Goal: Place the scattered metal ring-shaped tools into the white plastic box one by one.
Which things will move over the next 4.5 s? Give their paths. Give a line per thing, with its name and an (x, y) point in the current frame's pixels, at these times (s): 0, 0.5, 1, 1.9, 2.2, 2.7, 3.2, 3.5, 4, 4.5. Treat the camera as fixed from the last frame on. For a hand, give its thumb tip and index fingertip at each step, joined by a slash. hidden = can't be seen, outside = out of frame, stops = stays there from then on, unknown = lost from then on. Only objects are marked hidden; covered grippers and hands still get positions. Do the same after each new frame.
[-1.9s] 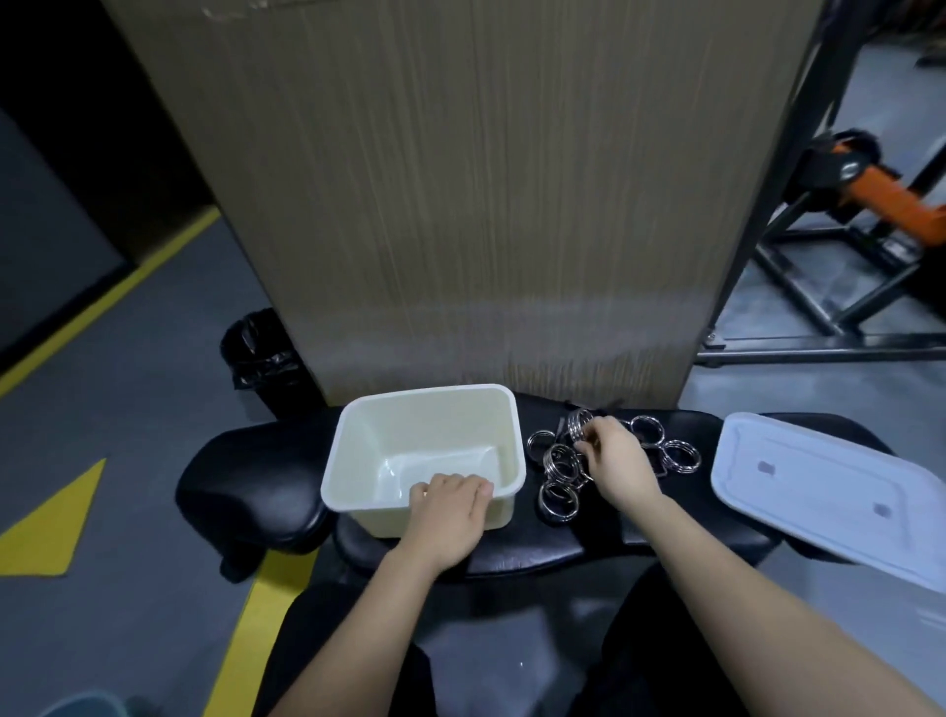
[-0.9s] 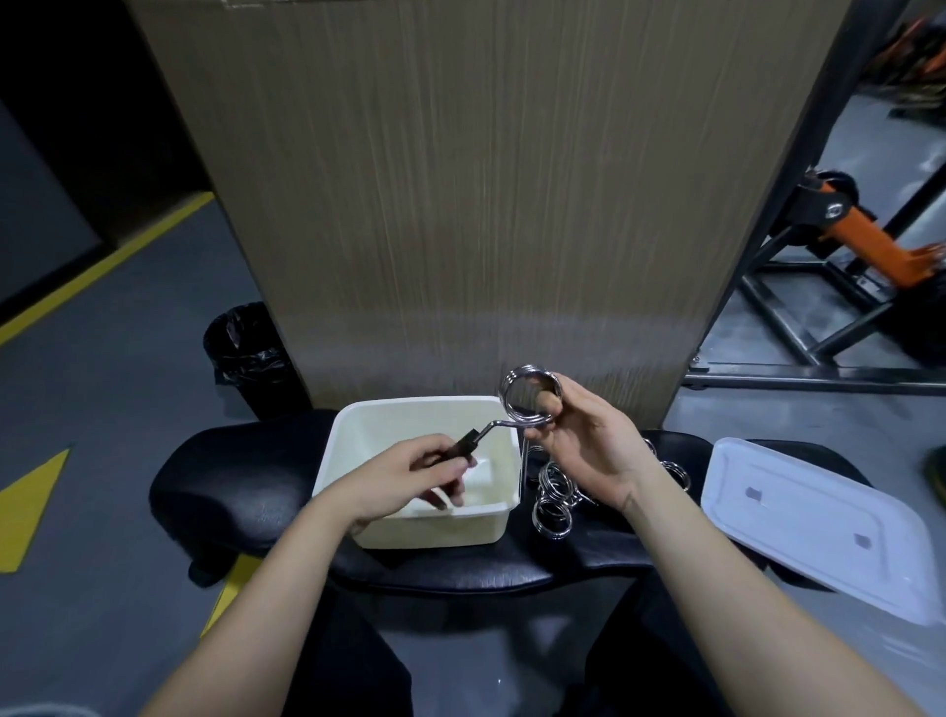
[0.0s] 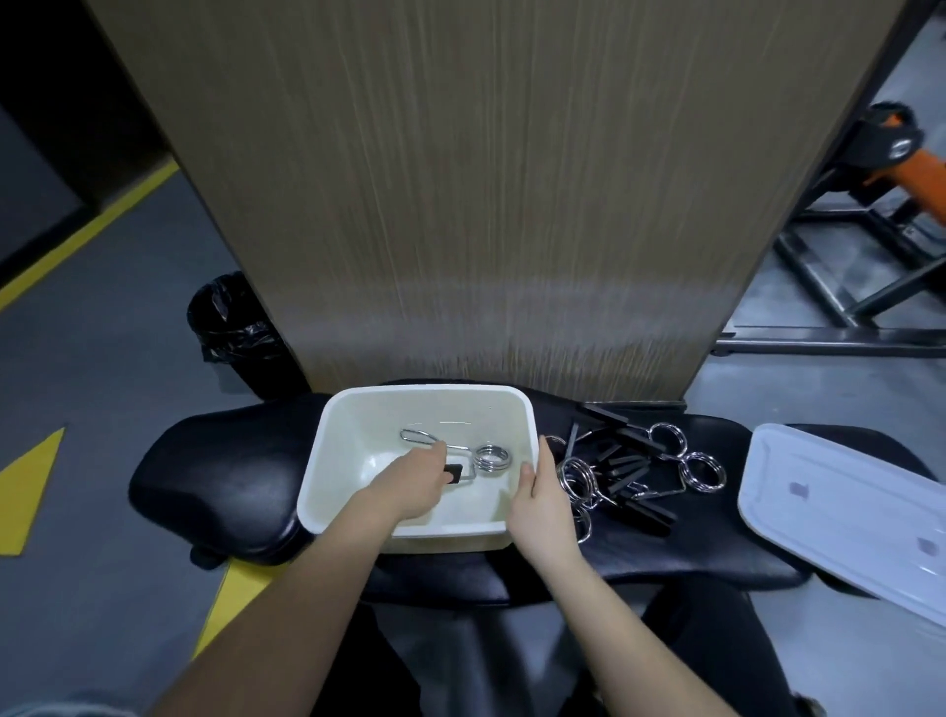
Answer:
white plastic box: (418, 464) (415, 465) (415, 471) (408, 485) (403, 494) (403, 494) (417, 474) stops
metal spring collar with black handles: (582, 478) (582, 478) (579, 477) (630, 444) (573, 473) (493, 440) (448, 433) (474, 475) (484, 484) (479, 511)
left hand: (446, 471)/(436, 463) (445, 473)/(437, 471) (513, 515)/(476, 540) (507, 508)/(490, 513) (433, 454)/(469, 458) (434, 525)/(442, 520) (380, 484)/(380, 479) (414, 488)/(419, 488) (418, 527)/(419, 525) (439, 488)/(425, 503)
right hand: (529, 464)/(535, 436) (523, 464)/(528, 433) (569, 514)/(576, 489) (649, 439)/(637, 473) (605, 450)/(606, 494) (485, 407)/(488, 389) (521, 446)/(519, 430) (528, 444)/(503, 444) (529, 444)/(509, 447) (530, 444)/(510, 446)

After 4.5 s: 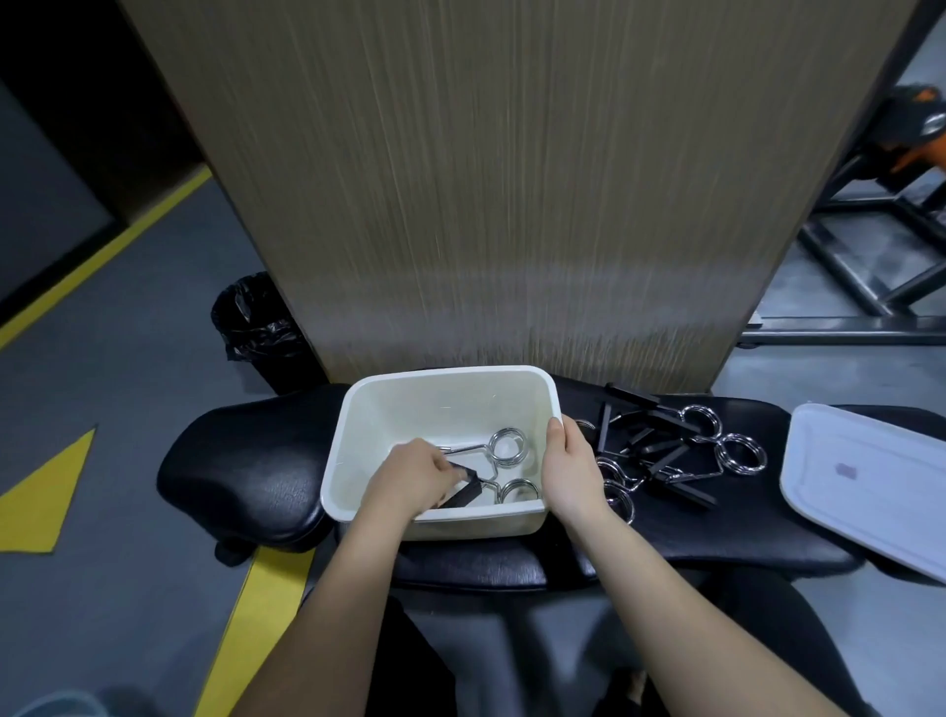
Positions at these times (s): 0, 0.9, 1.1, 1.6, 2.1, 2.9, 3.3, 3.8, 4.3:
metal spring collar with one bare handle: (733, 457) (733, 457) (743, 454) (656, 412) (535, 422) (410, 388) (459, 430) (497, 450) (493, 438)
left hand: (467, 468)/(452, 485) (545, 467)/(513, 494) (546, 467)/(499, 513) (539, 468)/(504, 506) (505, 446)/(502, 484) (443, 438)/(457, 449) (376, 431)/(398, 424) (438, 449)/(444, 456) (425, 422)/(430, 414)
right hand: (560, 420)/(539, 425) (663, 441)/(668, 411) (657, 431)/(656, 420) (702, 346)/(698, 341) (633, 415)/(637, 414) (529, 449)/(522, 460) (547, 416)/(545, 417) (554, 418)/(546, 434) (555, 420)/(549, 435)

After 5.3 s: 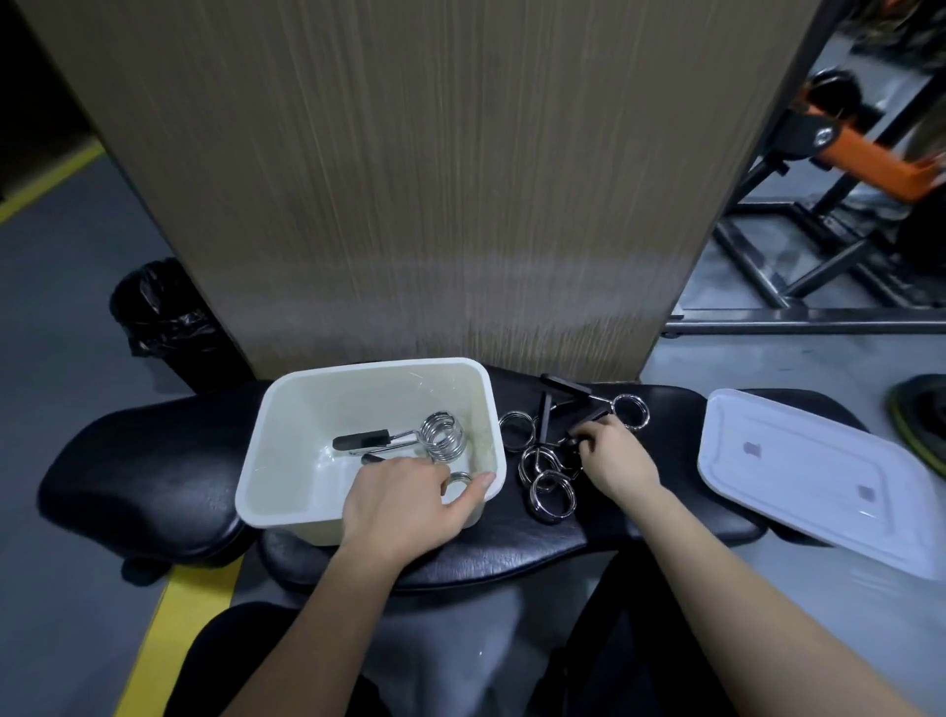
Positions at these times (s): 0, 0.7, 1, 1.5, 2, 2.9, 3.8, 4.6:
metal spring collar with black handles: (621, 411) (617, 387) (564, 374) (480, 321) (399, 343) (400, 397) (435, 463) (440, 468)
left hand: (486, 476)/(426, 501) (488, 478)/(422, 502) (481, 466)/(429, 497) (477, 448)/(457, 416) (403, 420)/(410, 416) (329, 408)/(344, 402) (389, 447)/(392, 435) (386, 463)/(384, 455)
right hand: (586, 446)/(568, 441) (588, 409)/(586, 405) (644, 333)/(632, 335) (562, 395)/(543, 381) (475, 422)/(450, 419) (492, 411)/(483, 400) (490, 411)/(477, 408) (491, 412)/(478, 411)

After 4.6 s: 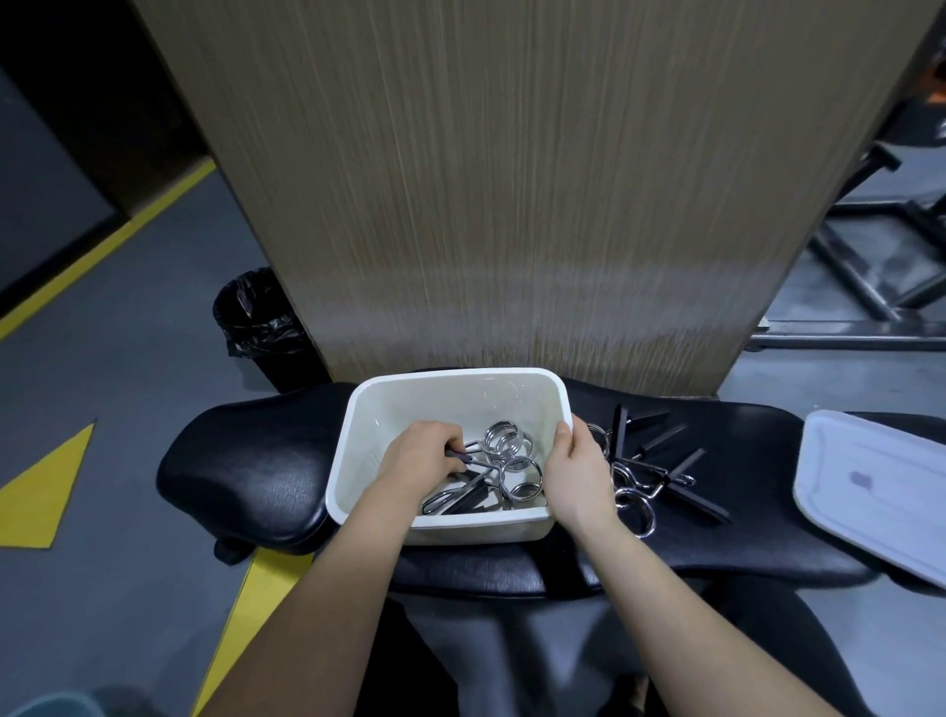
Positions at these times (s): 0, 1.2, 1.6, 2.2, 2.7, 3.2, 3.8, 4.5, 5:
white plastic box: (451, 454) (447, 449) (449, 452) (467, 454) (473, 450) (472, 450) (464, 450) (453, 450) (449, 449)
metal spring collar with black handles: (624, 475) (623, 475) (590, 381) (411, 460) (407, 443) stops
metal spring collar with one bare handle: (639, 509) (639, 509) (639, 509) (639, 509) (639, 509) (639, 509) (639, 509) (611, 485) (604, 491)
left hand: (458, 468)/(457, 460) (518, 527)/(470, 518) (479, 458)/(466, 480) (333, 437)/(348, 454) (336, 434)/(348, 451) (334, 435)/(347, 452) (355, 429)/(345, 414) (421, 450)/(384, 438) (417, 455)/(380, 445)
right hand: (567, 423)/(552, 422) (680, 472)/(668, 469) (659, 421)/(659, 411) (448, 464)/(452, 455) (435, 475)/(444, 469) (431, 472)/(443, 468) (616, 426)/(607, 411) (666, 503)/(677, 507) (671, 500)/(677, 474)

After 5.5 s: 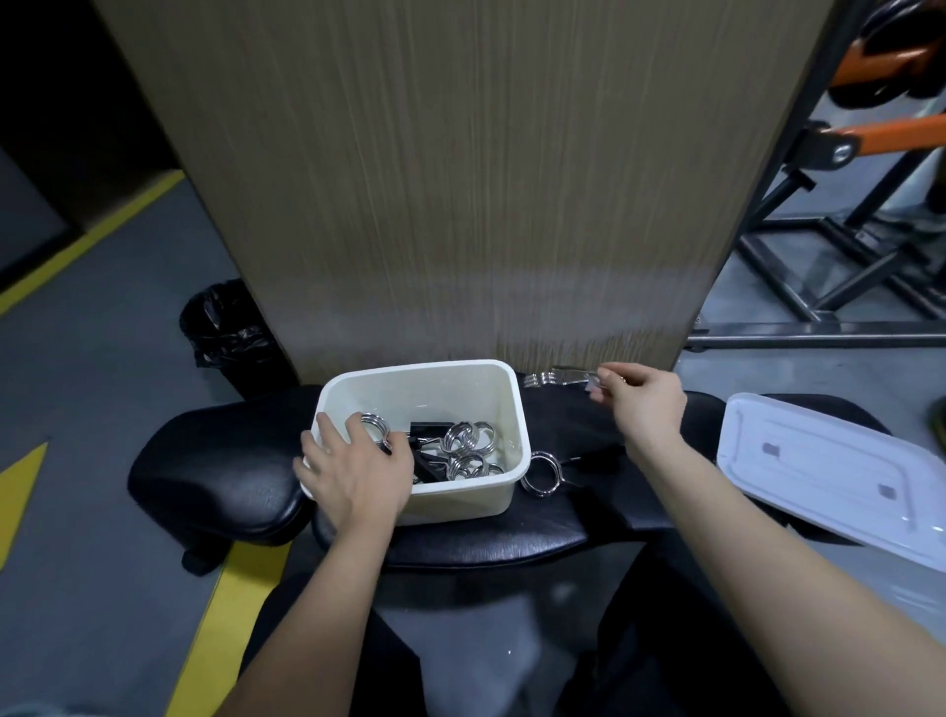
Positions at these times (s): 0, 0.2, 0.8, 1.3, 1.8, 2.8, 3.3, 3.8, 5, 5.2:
metal spring collar with one bare handle: (553, 378) (513, 335) (395, 429) (390, 475) (381, 476) (378, 472) (378, 472) (378, 472) hidden hidden
metal spring collar with black handles: (550, 473) (550, 473) (550, 473) (550, 473) (550, 473) (550, 473) (561, 462) (545, 335) (387, 466) (389, 469)
left hand: (391, 438)/(356, 432) (392, 431)/(344, 415) (316, 429)/(314, 444) (315, 429)/(315, 445) (316, 429)/(317, 444) (330, 420)/(316, 425) (337, 422)/(314, 414) (334, 423)/(313, 416) (317, 421)/(310, 410) (318, 419)/(312, 409)
right hand: (604, 373)/(600, 370) (585, 337)/(584, 330) (456, 389)/(454, 394) (466, 422)/(463, 425) (436, 413)/(427, 424) (562, 421)/(550, 386) (604, 472)/(610, 472) (579, 347)/(591, 346) (396, 443)/(404, 431) (389, 447)/(411, 409)

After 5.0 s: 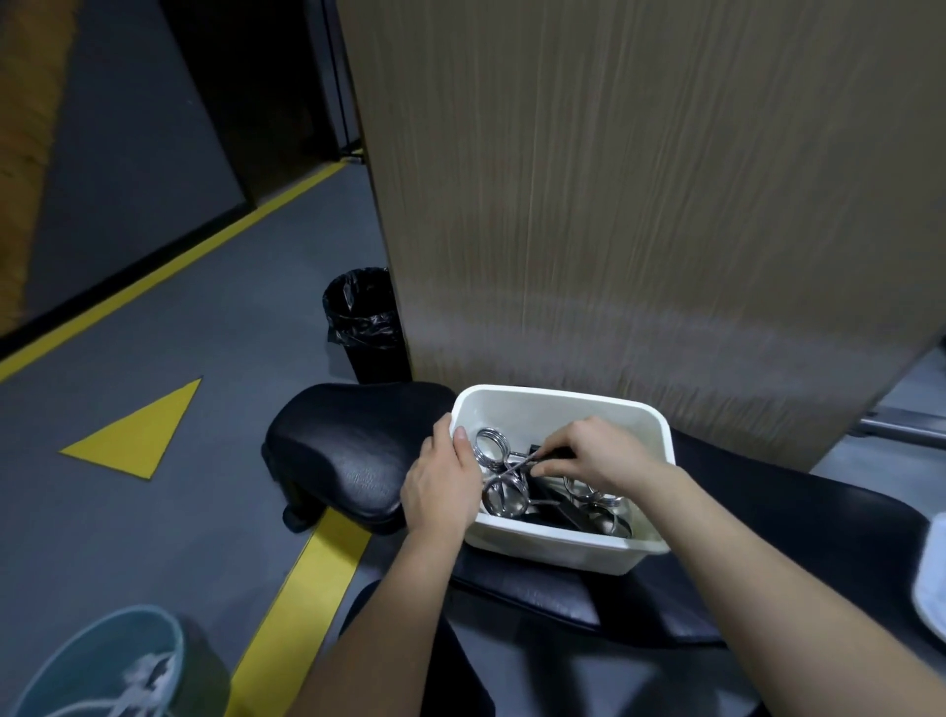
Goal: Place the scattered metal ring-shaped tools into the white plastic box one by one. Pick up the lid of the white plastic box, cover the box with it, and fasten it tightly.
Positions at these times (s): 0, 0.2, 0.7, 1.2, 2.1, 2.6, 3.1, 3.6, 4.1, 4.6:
white plastic box: (559, 475) (562, 474) (563, 476) (567, 480) (691, 482) (707, 525) (707, 525) (707, 525) (692, 548) (687, 553)
pale plastic box lid: (933, 577) (933, 577) (933, 577) (933, 577) outside outside (693, 386) (659, 443) (664, 451) (666, 454)
metal spring collar with black handles: (514, 492) (512, 494) (510, 497) (547, 490) (547, 490) hidden hidden hidden hidden hidden
left hand: (457, 430)/(448, 415) (458, 428)/(449, 414) (460, 430)/(451, 417) (454, 439)/(452, 451) (564, 432)/(541, 436) (692, 452)/(681, 422) (577, 378)/(538, 370) (562, 462)/(539, 451) (563, 465)/(542, 464) (570, 446)/(536, 421)
right hand: (531, 472)/(537, 459) (521, 473)/(546, 437) (537, 461)/(561, 416) (659, 467)/(660, 480) (912, 654)/(913, 624) outside (790, 440)/(776, 424) (760, 484)/(781, 466) (778, 459)/(777, 475) (778, 486)/(784, 469)

